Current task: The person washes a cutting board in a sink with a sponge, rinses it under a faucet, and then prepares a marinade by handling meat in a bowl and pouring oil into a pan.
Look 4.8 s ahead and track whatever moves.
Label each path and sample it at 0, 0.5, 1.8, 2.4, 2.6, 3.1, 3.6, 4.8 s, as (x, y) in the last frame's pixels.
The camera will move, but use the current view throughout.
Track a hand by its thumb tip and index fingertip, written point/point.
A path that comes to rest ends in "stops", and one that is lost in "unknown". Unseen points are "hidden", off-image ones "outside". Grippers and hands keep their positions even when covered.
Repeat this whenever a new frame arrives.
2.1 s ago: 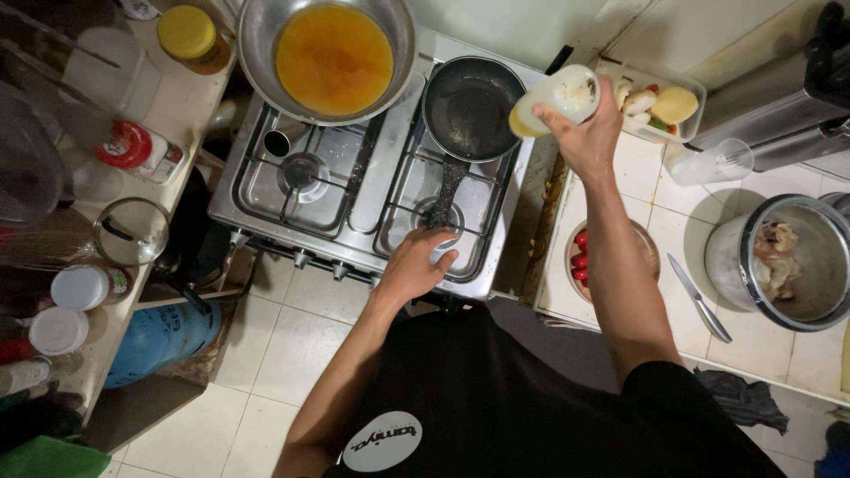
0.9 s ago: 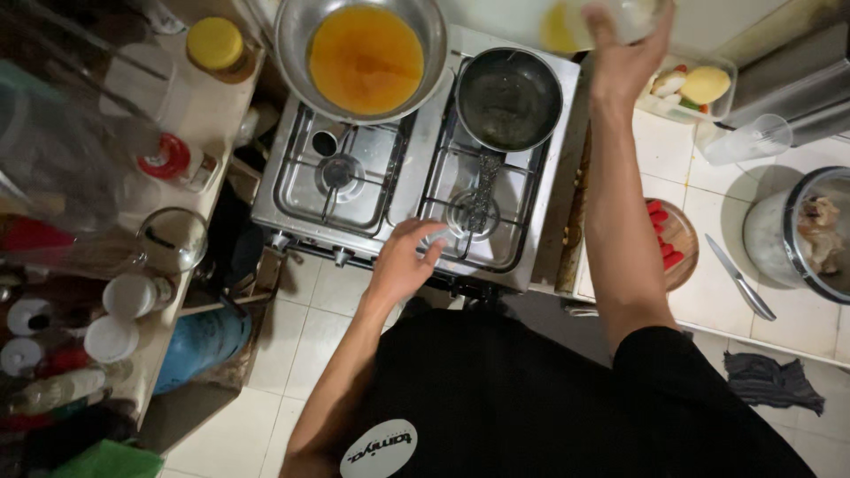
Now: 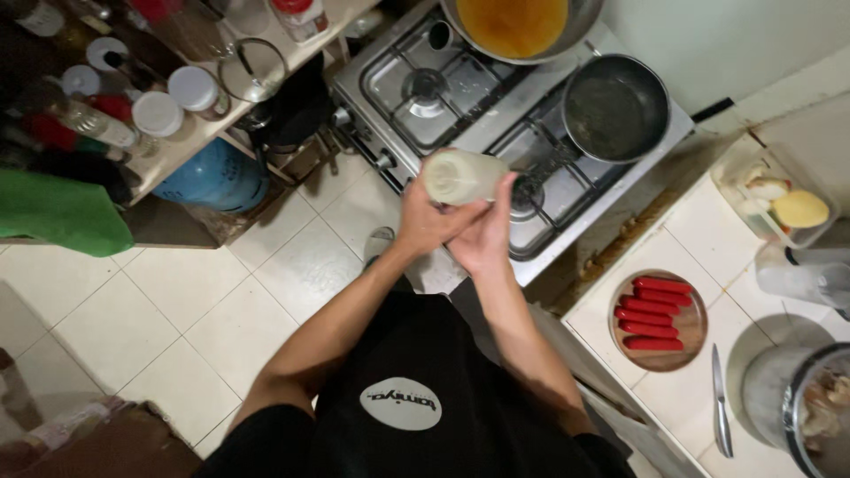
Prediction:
oil squeeze bottle: (465, 177) (317, 17) outside outside stops
steel wok with orange oil: (518, 19) (518, 19) (518, 19) (518, 19) (518, 19) (518, 19) outside outside
left hand: (483, 205)/(460, 154) (343, 50)/(308, 3) outside (338, 101)/(339, 89) (357, 126)/(357, 114) (434, 112)/(406, 64) (471, 23)/(461, 8) (479, 42)/(470, 25)
right hand: (515, 179)/(461, 166) (370, 143)/(352, 147) (394, 168)/(387, 169) (454, 212)/(444, 206) (467, 241)/(454, 235) (455, 242)/(443, 236) (469, 233)/(459, 230) (466, 220)/(457, 218)

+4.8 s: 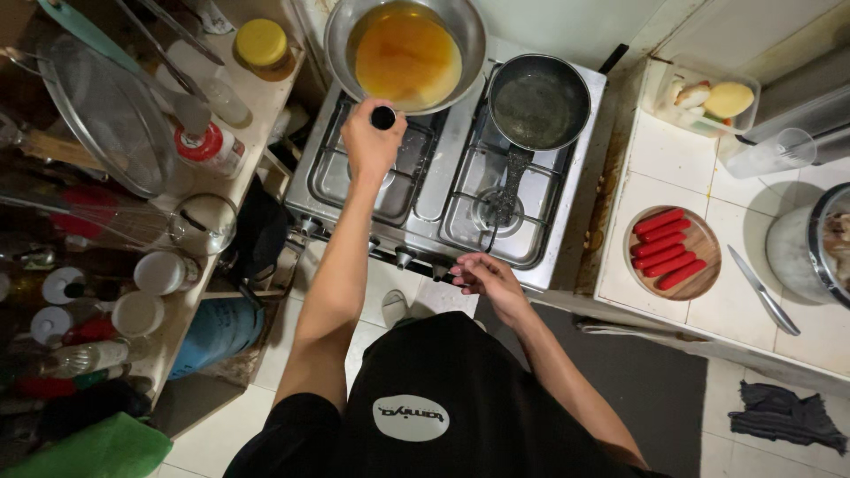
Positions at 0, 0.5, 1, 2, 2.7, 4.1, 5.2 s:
steel wok with orange oil: (405, 50) (419, 73) stops
left hand: (401, 113)/(386, 104) (392, 144)/(366, 110) (353, 229)/(348, 215) (407, 317)/(400, 306) (433, 308)/(427, 295) (401, 356)/(394, 340) (290, 360)/(287, 344)
right hand: (469, 260)/(459, 261) (454, 265)/(445, 266) (428, 268)/(421, 269) (459, 293)/(447, 293) (471, 299)/(460, 301) (422, 344)/(415, 334) (319, 374)/(315, 362)

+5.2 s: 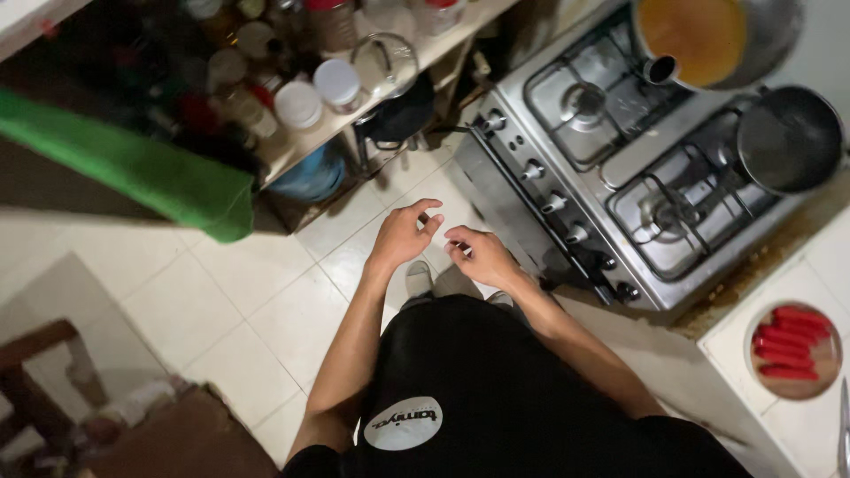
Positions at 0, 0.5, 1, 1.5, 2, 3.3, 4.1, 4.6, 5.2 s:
small black frying pan: (789, 139) (789, 139) (789, 139) (800, 143) (821, 148) (837, 152) outside (847, 156) (794, 183)
left hand: (440, 220)/(439, 205) (518, 223)/(518, 209) (574, 256)/(575, 238) (612, 280)/(610, 262) (629, 290)/(627, 273) (655, 292)/(654, 275) (653, 295)/(653, 277) (639, 297)/(637, 279) (464, 316)/(462, 304)
right hand: (449, 249)/(447, 237) (522, 248)/(522, 238) (657, 247)/(651, 243) (689, 198)/(676, 195) (706, 197)/(694, 197) (702, 203)/(686, 200) (733, 199)/(716, 197) (703, 214)/(686, 209) (458, 288)/(452, 268)

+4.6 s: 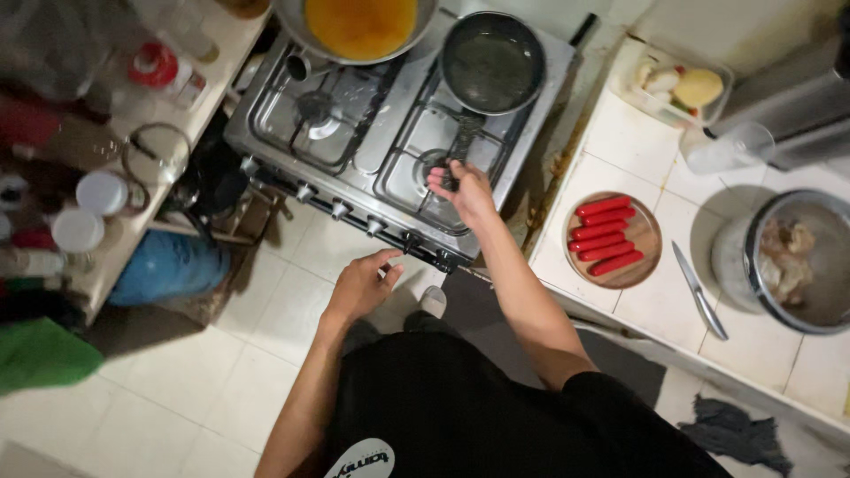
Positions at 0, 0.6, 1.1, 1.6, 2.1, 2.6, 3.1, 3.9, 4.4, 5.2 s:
small black frying pan: (493, 62) (381, 129) hidden hidden hidden hidden hidden hidden hidden hidden
left hand: (401, 270)/(400, 253) (258, 362)/(256, 350) outside outside outside outside outside outside outside outside
right hand: (455, 160)/(445, 161) (238, 339)/(223, 324) outside outside outside outside outside outside outside outside

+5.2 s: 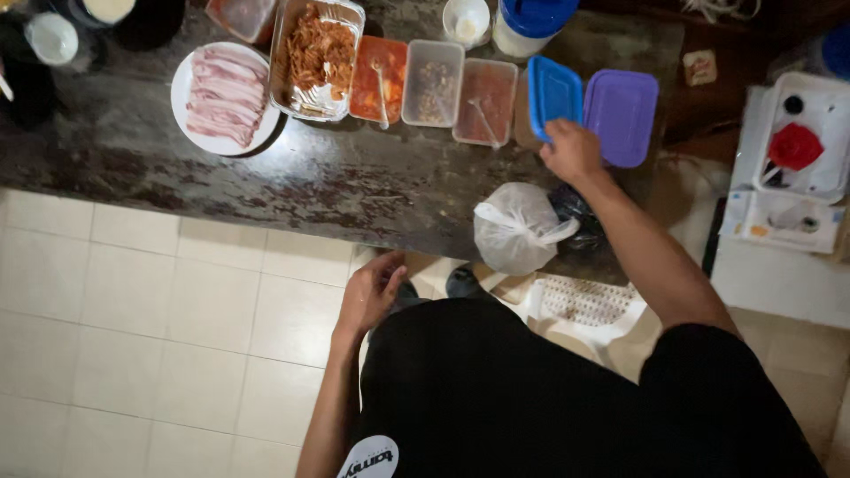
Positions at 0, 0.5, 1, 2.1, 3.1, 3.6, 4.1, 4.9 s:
rectangular container with blue lid: (552, 100) (530, 80) (383, 155) (357, 231) (559, 159) (549, 117) stops
white plastic bag: (518, 228) (518, 228) (518, 228) (518, 228) (518, 228) (518, 228) (462, 232) (187, 348)
left hand: (406, 266)/(401, 252) (451, 230)/(451, 181) (345, 233)/(370, 172) (314, 251)/(355, 235) (420, 223)/(434, 221) (442, 234)/(452, 231) (418, 253)/(425, 245) (128, 398)/(127, 382)
right hand: (547, 147)/(550, 137) (578, 166)/(588, 142) (414, 282)/(407, 270) (331, 324)/(332, 307) (567, 187)/(595, 177) (552, 192)/(563, 177) (468, 245)/(468, 231) (172, 334)/(177, 329)

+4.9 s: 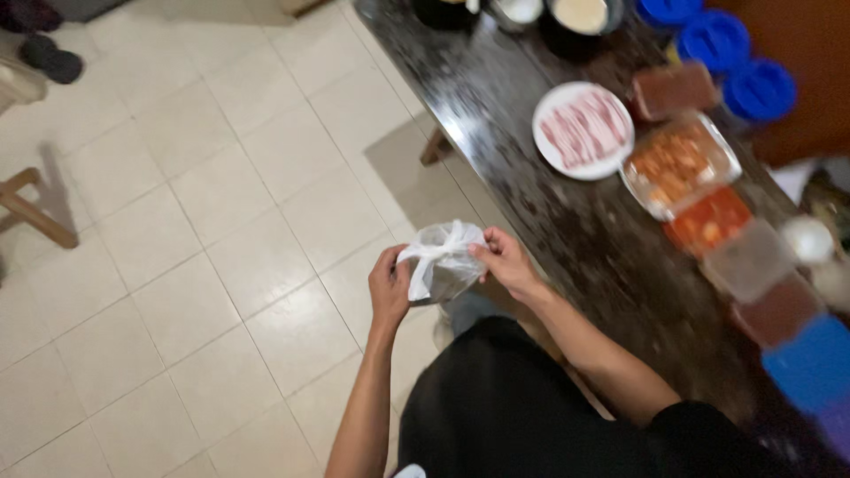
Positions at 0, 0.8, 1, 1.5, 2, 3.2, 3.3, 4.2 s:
white plastic bag: (442, 260) (281, 78) (262, 40) outside outside outside outside outside
left hand: (402, 259)/(409, 247) (236, 55)/(244, 48) (214, 7)/(224, 0) outside outside outside outside outside
right hand: (471, 247)/(474, 246) (288, 55)/(285, 61) outside/(265, 5) outside outside outside outside outside

